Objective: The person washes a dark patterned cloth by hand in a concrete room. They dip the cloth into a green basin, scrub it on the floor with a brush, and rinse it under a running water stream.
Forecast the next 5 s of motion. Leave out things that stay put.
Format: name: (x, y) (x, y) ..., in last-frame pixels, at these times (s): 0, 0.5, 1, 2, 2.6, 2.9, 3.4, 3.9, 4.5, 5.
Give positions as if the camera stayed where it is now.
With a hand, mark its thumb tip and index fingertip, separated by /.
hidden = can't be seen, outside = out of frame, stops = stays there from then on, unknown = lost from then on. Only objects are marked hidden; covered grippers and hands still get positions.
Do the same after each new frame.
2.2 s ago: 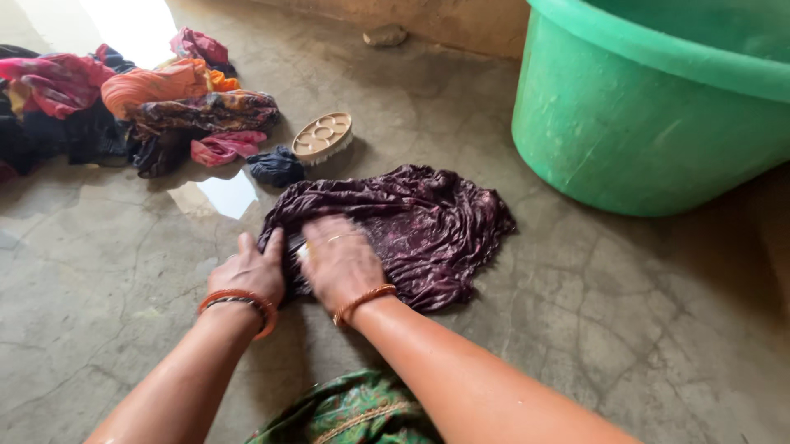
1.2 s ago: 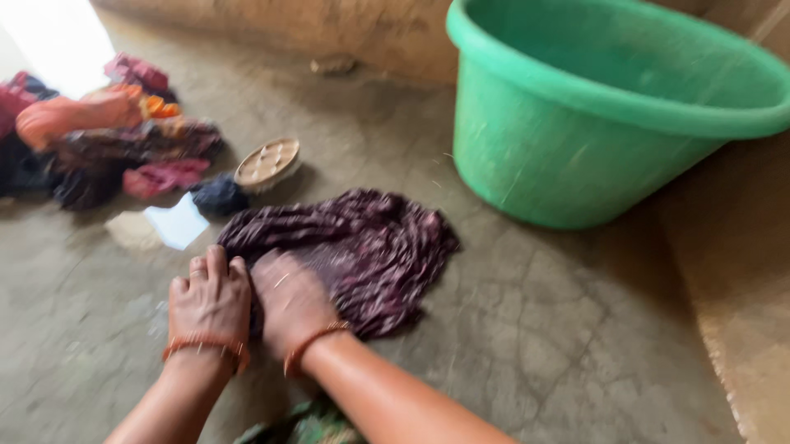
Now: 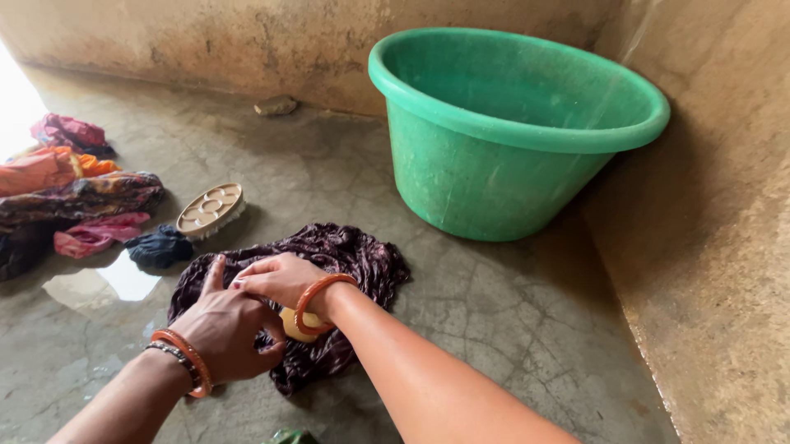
dark purple patterned cloth: (302, 290) (283, 283) (290, 279) (274, 275) (272, 279) (287, 277) (290, 279) (280, 280) (297, 273) (287, 276)
yellow soap bar: (299, 324) (305, 295) hidden hidden (295, 298) hidden hidden hidden hidden hidden
left hand: (265, 354)/(270, 351) (276, 324)/(249, 285) (269, 323)/(256, 277) (219, 342)/(225, 299) (251, 342)/(251, 324) (217, 297)/(213, 297) (184, 236)/(234, 259) (159, 227)/(221, 247) (229, 224)/(271, 244) (231, 243)/(259, 251)
right hand: (239, 285)/(233, 285) (288, 300)/(301, 261) (298, 317)/(285, 295) (244, 329)/(245, 296) (271, 302)/(274, 297) (261, 336)/(256, 308) (195, 269)/(207, 276) (159, 258)/(162, 256) (250, 220)/(260, 243) (265, 226)/(260, 244)

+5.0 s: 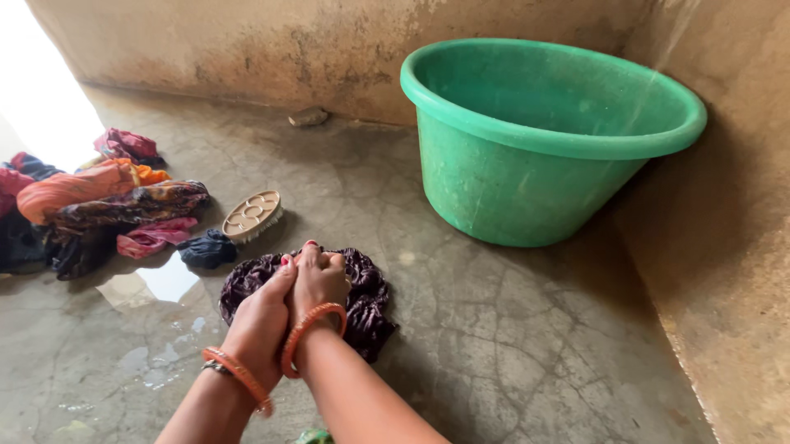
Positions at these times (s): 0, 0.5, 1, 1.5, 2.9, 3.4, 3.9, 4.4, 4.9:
dark purple patterned cloth: (333, 294) (294, 285) (294, 279) (340, 270) (196, 242) (140, 266) (254, 247) (235, 266) (239, 303)
left hand: (282, 262)/(307, 270) (260, 226)/(256, 214) (258, 227)/(274, 246) (324, 250)/(339, 251) (158, 169)/(174, 199) (107, 227)/(133, 242) (260, 253)/(259, 261) (247, 254)/(256, 262) (218, 286)/(220, 306)
right hand: (312, 244)/(306, 261) (315, 243)/(291, 255) (335, 265)/(326, 278) (318, 250)/(294, 248) (204, 207)/(142, 228) (191, 244)/(143, 250) (249, 248)/(209, 243) (275, 247)/(232, 257) (253, 263)/(251, 273)

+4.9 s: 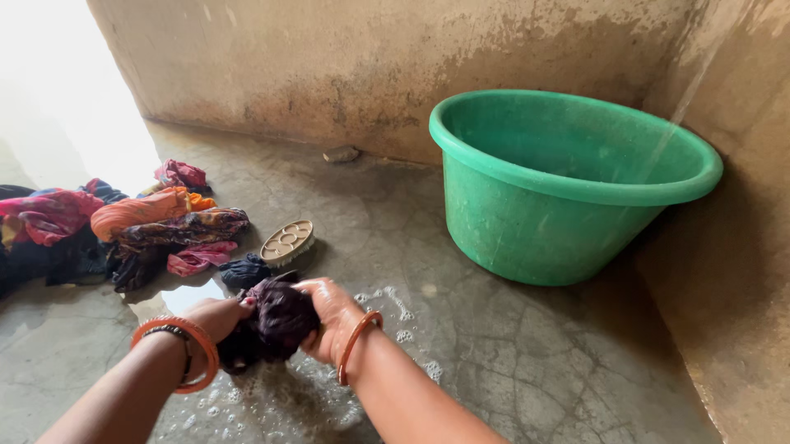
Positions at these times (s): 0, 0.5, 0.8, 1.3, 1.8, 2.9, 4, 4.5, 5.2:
dark purple patterned cloth: (272, 323) (267, 306) (281, 279) (315, 261) (281, 348) (282, 349) (283, 334) (273, 366) (276, 342)
left hand: (252, 306)/(253, 326) (245, 251)/(257, 248) (268, 209)/(274, 214) (226, 215)/(224, 216) (225, 335)/(228, 324) (233, 313)/(237, 282) (298, 335)/(262, 317) (313, 395)/(277, 355) (349, 348)/(326, 311)
right hand: (288, 286)/(285, 295) (287, 264)/(306, 252) (298, 261)/(315, 271) (308, 222)/(308, 212) (225, 401)/(224, 349) (243, 301)/(242, 273) (318, 359)/(313, 336) (315, 402)/(318, 374) (365, 315)/(373, 307)

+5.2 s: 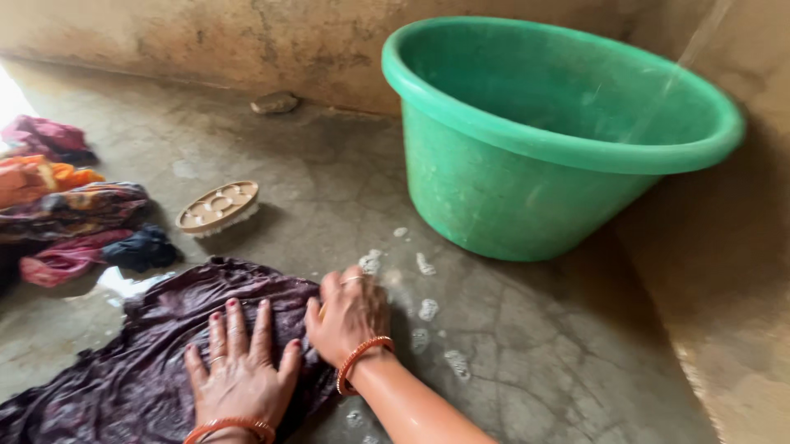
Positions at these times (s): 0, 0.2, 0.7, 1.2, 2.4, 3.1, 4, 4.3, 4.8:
dark purple patterned cloth: (185, 352) (185, 349) (168, 397) (195, 410) (224, 350) (219, 353) (210, 365) (242, 382) (242, 382)
yellow soap bar: hidden hidden hidden hidden hidden hidden (227, 291) (229, 266) outside
left hand: (292, 347)/(259, 300) (291, 346)/(263, 297) (274, 380)/(259, 325) (298, 400)/(268, 323) (194, 342)/(168, 299) (207, 349)/(161, 308) (197, 313)/(192, 334) (137, 276)/(114, 268) outside
right hand: (310, 305)/(321, 294) (311, 307)/(321, 292) (272, 354)/(285, 353) (336, 293)/(338, 281) (286, 272)/(267, 265) (193, 268)/(189, 264) (225, 286)/(218, 278) (205, 272)/(210, 262) outside

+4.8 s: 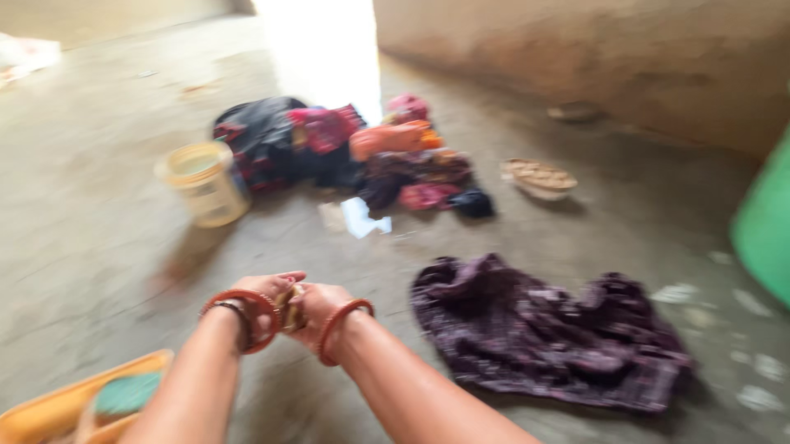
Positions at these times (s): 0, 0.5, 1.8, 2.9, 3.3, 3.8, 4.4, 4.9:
dark purple patterned cloth: (549, 335) (549, 335) (549, 285) (557, 288) (571, 269) stops
oval beige scrub brush: (539, 179) (539, 179) (539, 179) (539, 179) (539, 179) (539, 179) (524, 191) (523, 197)
left hand: (288, 278)/(298, 269) (89, 380)/(106, 363) (466, 301)/(454, 267) (482, 273)/(480, 265) (561, 157)/(557, 146) (521, 217)/(512, 210) (475, 244)/(472, 217) (472, 242)/(475, 225)
right hand: (288, 290)/(273, 285) (57, 438)/(56, 417) (507, 268)/(515, 239) (545, 261)/(547, 263) (592, 135)/(587, 130) (547, 220)/(537, 212) (507, 212)/(526, 178) (504, 209)/(506, 168)

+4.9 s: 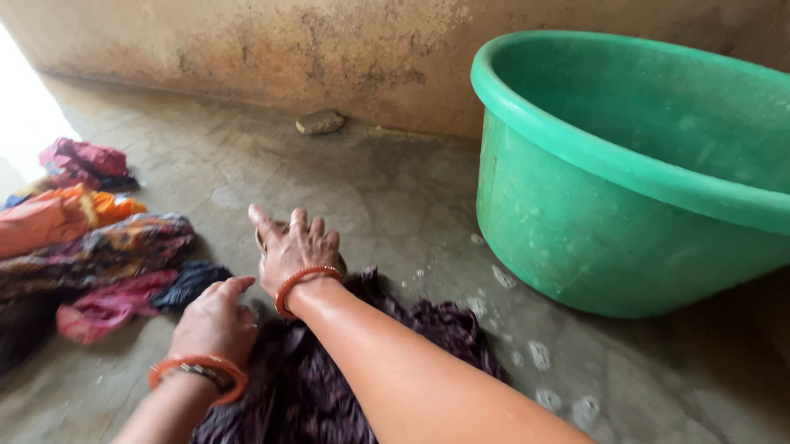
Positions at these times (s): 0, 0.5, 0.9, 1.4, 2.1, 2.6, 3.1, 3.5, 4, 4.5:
dark purple patterned cloth: (327, 376) (344, 401) (373, 421) (363, 401) (373, 400) (362, 407) (353, 418) outside outside (371, 429)
oval beige scrub brush: (286, 241) (380, 315) (374, 350) (402, 345) (446, 338) (466, 350) (482, 355) (458, 345) (454, 340) (407, 392)
left hand: (246, 310)/(248, 283) (329, 401)/(240, 352) outside/(272, 360) outside/(263, 366) outside/(273, 384) outside/(283, 424) (304, 439)/(307, 415) outside/(424, 390) (417, 428)/(407, 405) (349, 402)/(336, 346)
right hand: (268, 261)/(255, 208) (350, 327)/(340, 289) (332, 369)/(323, 319) (357, 359)/(352, 305) (400, 336)/(410, 280) (425, 347)/(426, 297) (438, 355)/(437, 305) (426, 358)/(428, 308) (425, 360)/(421, 303) (363, 394)/(346, 344)

